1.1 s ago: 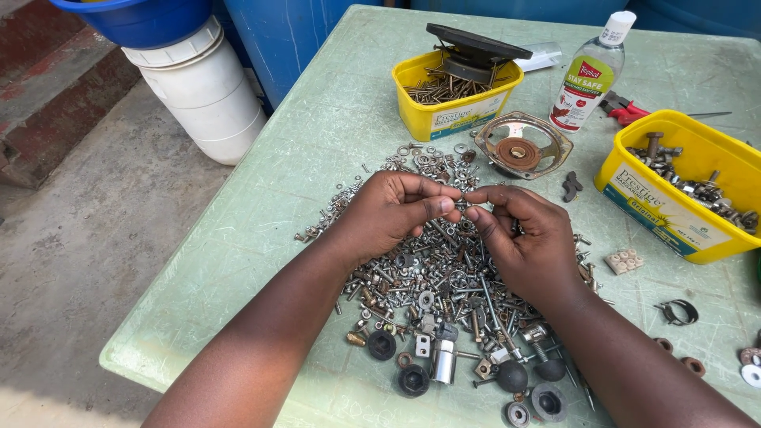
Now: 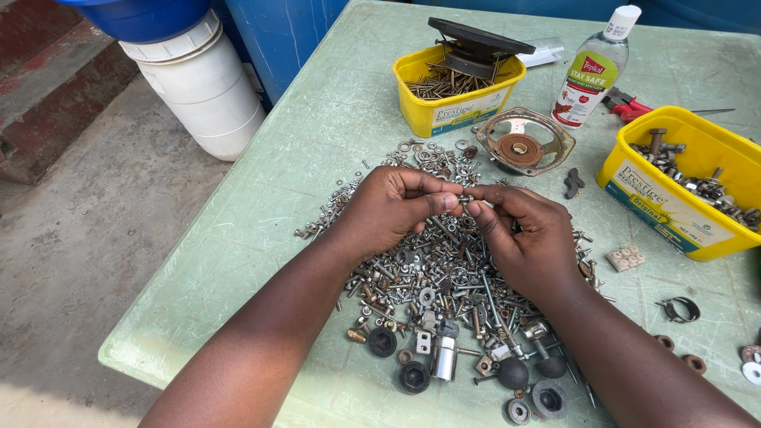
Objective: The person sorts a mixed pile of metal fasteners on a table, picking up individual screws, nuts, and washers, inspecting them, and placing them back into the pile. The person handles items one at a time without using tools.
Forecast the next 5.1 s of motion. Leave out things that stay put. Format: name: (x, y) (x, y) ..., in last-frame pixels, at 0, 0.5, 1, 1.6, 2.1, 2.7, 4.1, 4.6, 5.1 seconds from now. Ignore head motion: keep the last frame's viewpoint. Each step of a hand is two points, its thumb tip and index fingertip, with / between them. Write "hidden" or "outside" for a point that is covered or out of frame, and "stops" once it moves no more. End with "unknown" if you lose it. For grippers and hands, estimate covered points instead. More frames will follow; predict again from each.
small metal bolt: (465, 200) (462, 201) (464, 202) (463, 204) (462, 206) (697, 158) hidden hidden hidden
left hand: (454, 204)/(460, 192) (451, 201)/(458, 191) (451, 202)/(460, 191) (452, 201)/(462, 191) (453, 209)/(464, 196) (343, 180)/(350, 181) (363, 193)/(366, 191) stops
right hand: (474, 201)/(466, 187) (468, 209)/(467, 196) (475, 202)/(464, 204) (468, 208)/(465, 205) (465, 205)/(463, 211) (678, 148)/(688, 143) (450, 232)/(445, 220) (448, 237)/(450, 221) (453, 236)/(448, 226)

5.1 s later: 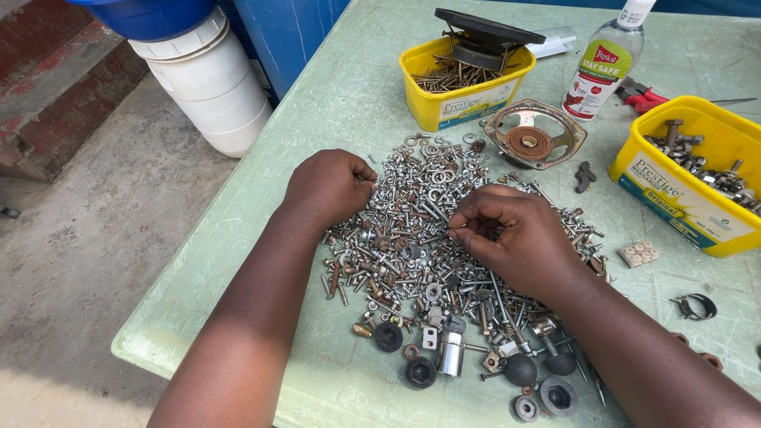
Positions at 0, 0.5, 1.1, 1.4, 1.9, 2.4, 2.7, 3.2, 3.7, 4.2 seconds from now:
small silver nut: hidden hidden (409, 173) (451, 192) (458, 191) (468, 195) (467, 190) (454, 169) (469, 181) (466, 185)
short silver screw: hidden hidden (458, 214) (455, 207) (462, 200) (473, 196) (474, 189) (491, 174) (477, 182) (471, 191)
left hand: (364, 185)/(371, 183) (371, 189)/(377, 187) (402, 176)/(411, 171) (438, 193)/(446, 187) (445, 202)/(453, 187) (468, 209)/(474, 180) (464, 196)/(473, 177) (454, 168)/(468, 161) (460, 174)/(469, 201) (460, 176)/(466, 205)
right hand: (457, 231)/(452, 222) (462, 224)/(457, 203) (455, 218)/(459, 200) (457, 216)/(461, 201) (461, 208)/(467, 195) (461, 211)/(472, 178) (479, 186)/(471, 171) (498, 175)/(488, 162) (476, 188)/(481, 170) (470, 191)/(473, 184)

